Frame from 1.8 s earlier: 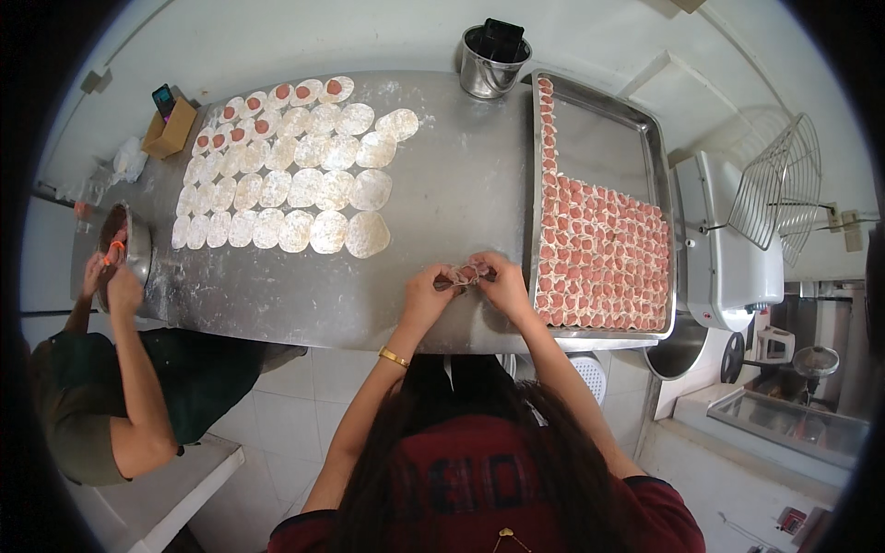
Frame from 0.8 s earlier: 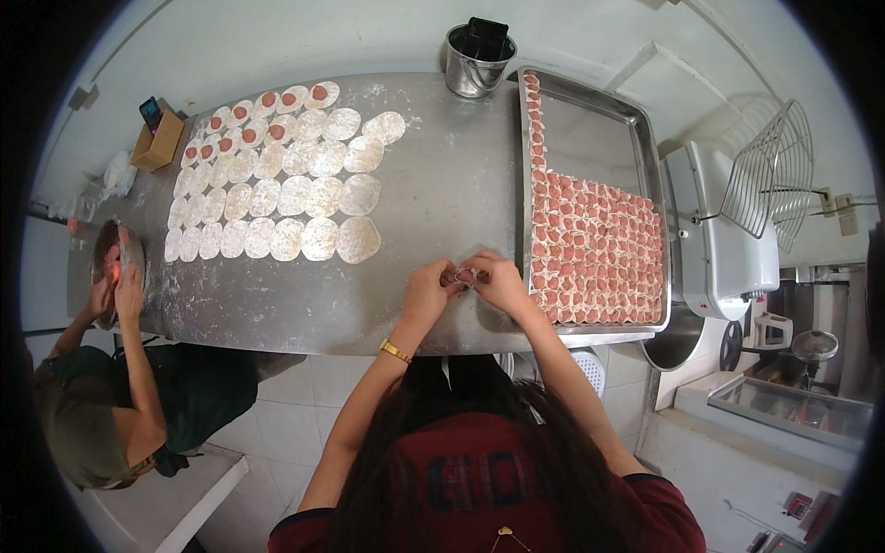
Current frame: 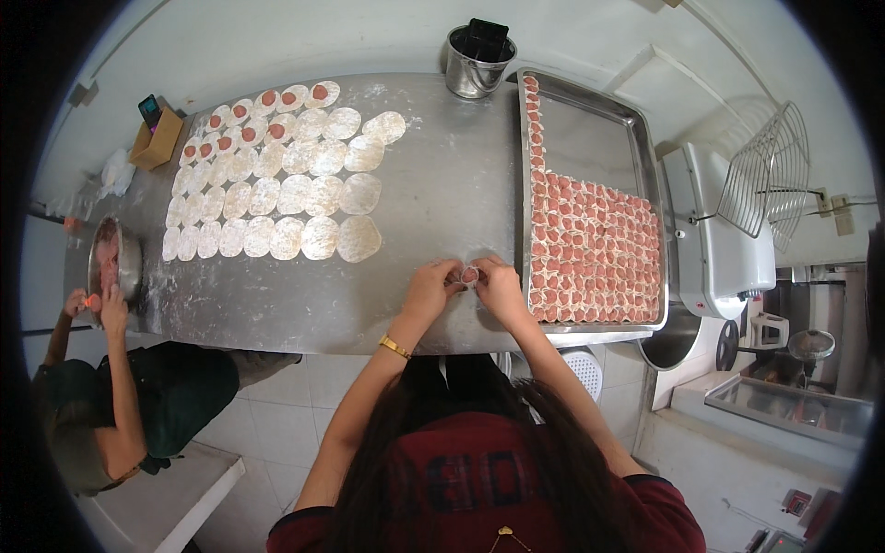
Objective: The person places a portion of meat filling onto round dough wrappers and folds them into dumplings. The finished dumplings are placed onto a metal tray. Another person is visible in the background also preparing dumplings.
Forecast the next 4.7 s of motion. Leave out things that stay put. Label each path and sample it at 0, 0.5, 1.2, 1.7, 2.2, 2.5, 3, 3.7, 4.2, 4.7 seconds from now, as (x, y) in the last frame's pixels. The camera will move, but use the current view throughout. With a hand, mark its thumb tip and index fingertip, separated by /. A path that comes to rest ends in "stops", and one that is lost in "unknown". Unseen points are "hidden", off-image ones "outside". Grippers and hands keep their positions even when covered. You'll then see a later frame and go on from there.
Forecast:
meat-filled dumpling wrapper: (469, 276) (469, 277) (471, 266) (469, 264) (677, 185) (659, 193) (661, 200) (661, 203) (654, 203) (660, 199)
left hand: (460, 285)/(459, 268) (459, 286)/(458, 269) (463, 277)/(457, 265) (434, 280)/(431, 268) (428, 310)/(425, 298) (428, 311)/(420, 298) (427, 308)/(417, 297) (431, 308)/(420, 295) (426, 309)/(414, 295) (425, 307)/(412, 294)
right hand: (476, 282)/(474, 266) (476, 286)/(470, 265) (482, 277)/(469, 258) (468, 281)/(459, 262) (648, 191)/(642, 178) (638, 199)/(631, 191) (640, 206)/(633, 195) (639, 204)/(635, 201) (629, 206)/(621, 202) (637, 203)/(623, 188)

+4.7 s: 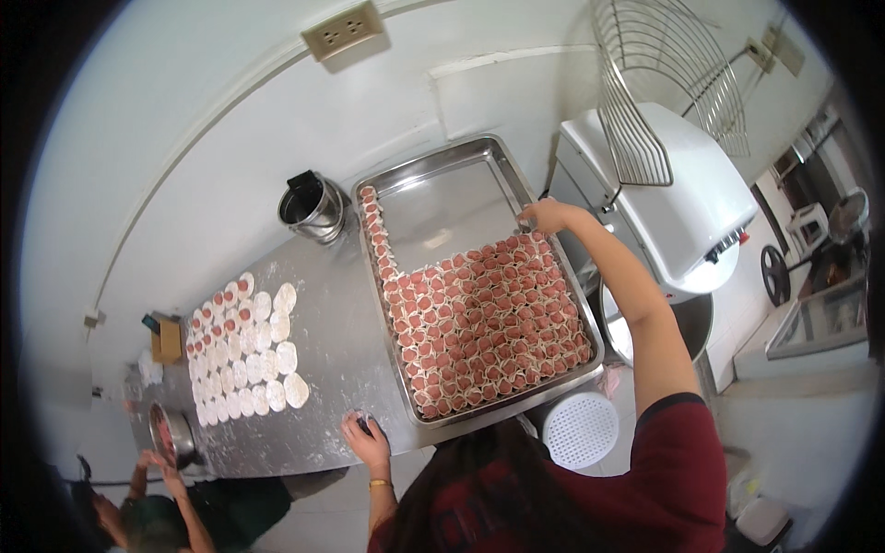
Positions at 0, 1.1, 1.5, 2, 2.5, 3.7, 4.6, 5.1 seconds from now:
meat-filled dumpling wrapper: (528, 225) (506, 245) stops
meat-filled dumpling wrapper: (243, 286) (243, 286) (243, 286) (243, 286) (260, 277) (341, 379) (321, 376) (348, 386)
left hand: (369, 422)/(355, 414) (375, 418)/(364, 412) (310, 362)/(303, 357) (249, 295)/(245, 297) (268, 268)/(272, 279) (351, 386)/(348, 379) (340, 380)/(337, 376) (361, 392)/(355, 384)
right hand: (540, 229)/(521, 221) (549, 228)/(531, 208) (504, 250)/(483, 233) (450, 384)/(430, 368) (417, 388)/(402, 372) (371, 366)/(369, 359) (353, 368)/(349, 360) (375, 377)/(369, 368)

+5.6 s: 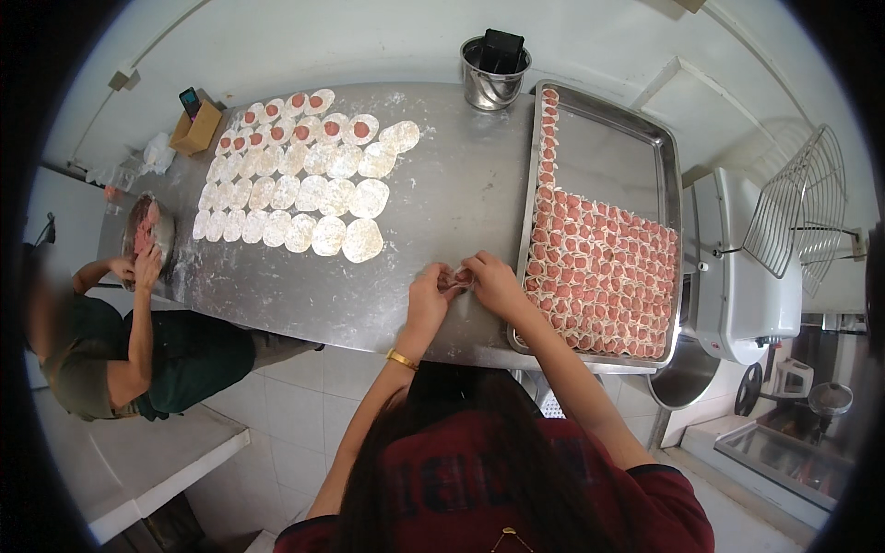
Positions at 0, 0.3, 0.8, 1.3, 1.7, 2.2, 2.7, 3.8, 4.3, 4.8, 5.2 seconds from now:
meat-filled dumpling wrapper: (459, 278) (466, 280) (464, 277) (464, 279) (468, 271) (470, 263) (516, 221) (562, 185) stops
meat-filled dumpling wrapper: (318, 101) (318, 101) (318, 101) (318, 101) (318, 101) (318, 101) (318, 101) (318, 101) (318, 101) (318, 101) (368, 96)
left hand: (458, 287)/(448, 271) (464, 288)/(455, 274) (463, 285)/(457, 274) (461, 288)/(456, 273) (461, 282)/(459, 265) (462, 272)/(461, 258) (420, 304)/(418, 292) (419, 316)/(417, 304) (391, 310)/(388, 298) (384, 318)/(381, 307) (383, 319)/(381, 311)
right hand: (474, 275)/(466, 268) (479, 277)/(468, 267) (475, 277)/(467, 268) (474, 277)/(465, 266) (479, 272)/(471, 258) (479, 265)/(470, 257) (514, 228)/(511, 211) (562, 195)/(556, 191) (479, 136)/(462, 124) (345, 122)/(336, 112) (394, 112)/(393, 110)

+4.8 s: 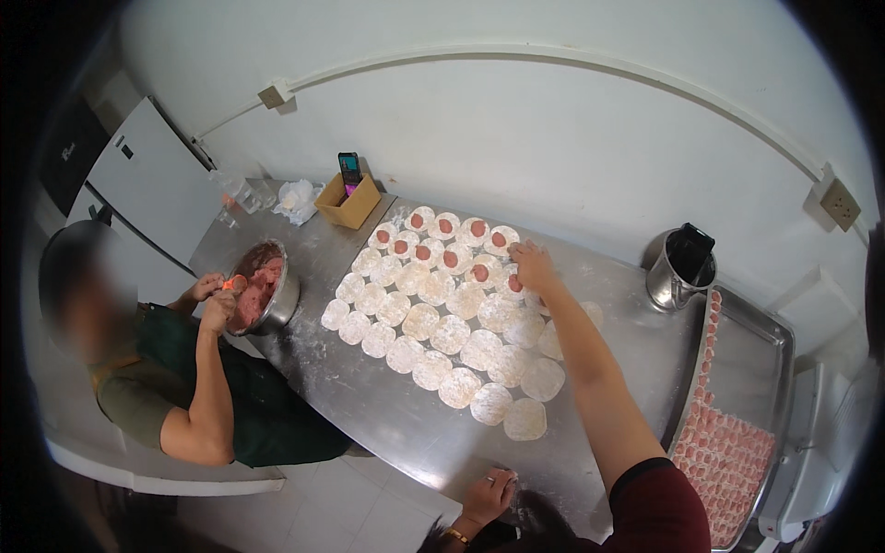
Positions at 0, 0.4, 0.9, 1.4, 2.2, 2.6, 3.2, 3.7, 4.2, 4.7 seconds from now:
meat-filled dumpling wrapper: (501, 241) (555, 256) (620, 404) (604, 453) (598, 456) (605, 459) (601, 480) (603, 488) (604, 485) (607, 483)
left hand: (511, 483)/(512, 473) (507, 481)/(508, 475) (513, 474)/(513, 465) (574, 455)/(568, 448) (578, 446)/(579, 434) (583, 455)/(583, 443) (587, 475)/(586, 463) (592, 481)/(588, 471) (593, 479)/(587, 469) (590, 475)/(592, 464)
right hand: (518, 267)/(510, 253) (571, 276)/(567, 271) (622, 426)/(620, 409) (613, 450)/(617, 439) (597, 449)/(598, 438) (603, 456)/(604, 444) (605, 469)/(600, 458) (605, 475)/(601, 471) (600, 476)/(596, 468) (610, 472)/(605, 462)

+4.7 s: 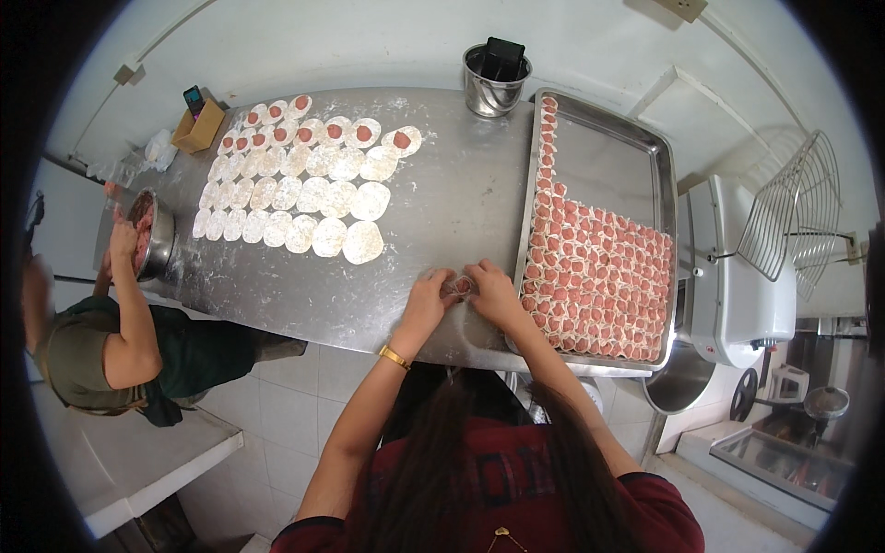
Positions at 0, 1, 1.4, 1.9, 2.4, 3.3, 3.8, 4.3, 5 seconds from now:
meat-filled dumpling wrapper: (460, 285) (573, 189) (571, 191) (572, 193) hidden hidden hidden (571, 194) (571, 194)
meat-filled dumpling wrapper: (300, 105) (300, 105) (300, 105) (300, 105) (300, 105) (351, 101) (461, 192) (470, 254) (447, 271)
left hand: (455, 291)/(451, 278) (390, 318)/(388, 310) (387, 323)/(383, 313) (386, 324)/(382, 314) (342, 311)/(338, 302) (337, 315)/(331, 304) (339, 296)/(337, 284) (452, 248)/(450, 241) (433, 275)/(434, 264)
right hand: (478, 286)/(468, 275) (564, 201)/(565, 186) (570, 195)/(564, 186) (569, 197)/(561, 186) (497, 133)/(491, 119) (373, 103)/(383, 101) (488, 197)/(487, 189) (493, 282)/(494, 274) (462, 276)/(463, 264)

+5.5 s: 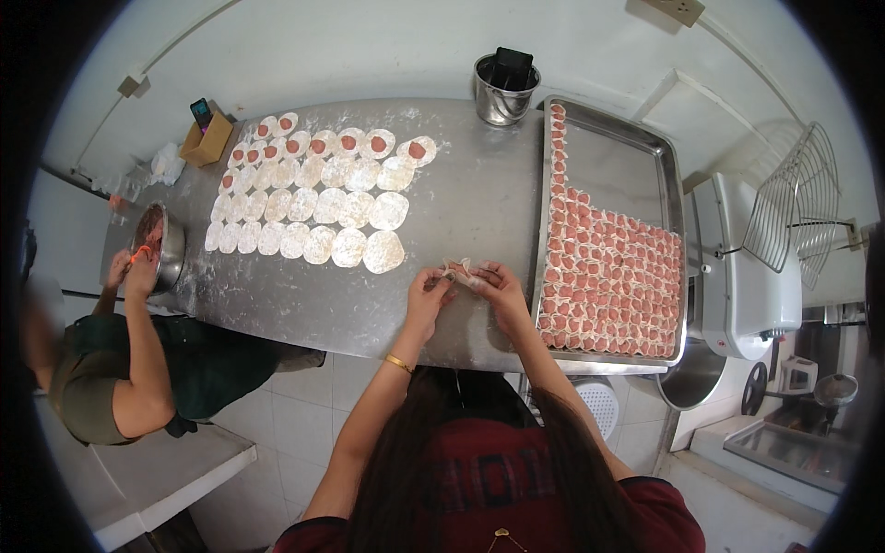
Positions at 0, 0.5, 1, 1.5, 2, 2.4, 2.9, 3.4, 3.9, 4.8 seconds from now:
meat-filled dumpling wrapper: (460, 272) (468, 295) (477, 300) (479, 297) (476, 296) (474, 298) (474, 293) (480, 292) (589, 199) (594, 202)
left hand: (451, 279)/(449, 274) (455, 302)/(453, 291) (475, 309)/(467, 295) (479, 308)/(467, 298) (477, 304)/(468, 293) (469, 305)/(465, 292) (470, 304)/(467, 290) (465, 304)/(464, 292) (418, 339)/(418, 330) (421, 355)/(423, 350)
right hand: (478, 277)/(476, 270) (479, 299)/(475, 284) (493, 299)/(486, 290) (494, 299)/(481, 288) (492, 301)/(480, 287) (488, 300)/(478, 288) (482, 298)/(474, 285) (489, 293)/(480, 272) (579, 206)/(579, 192) (592, 205)/(580, 199)

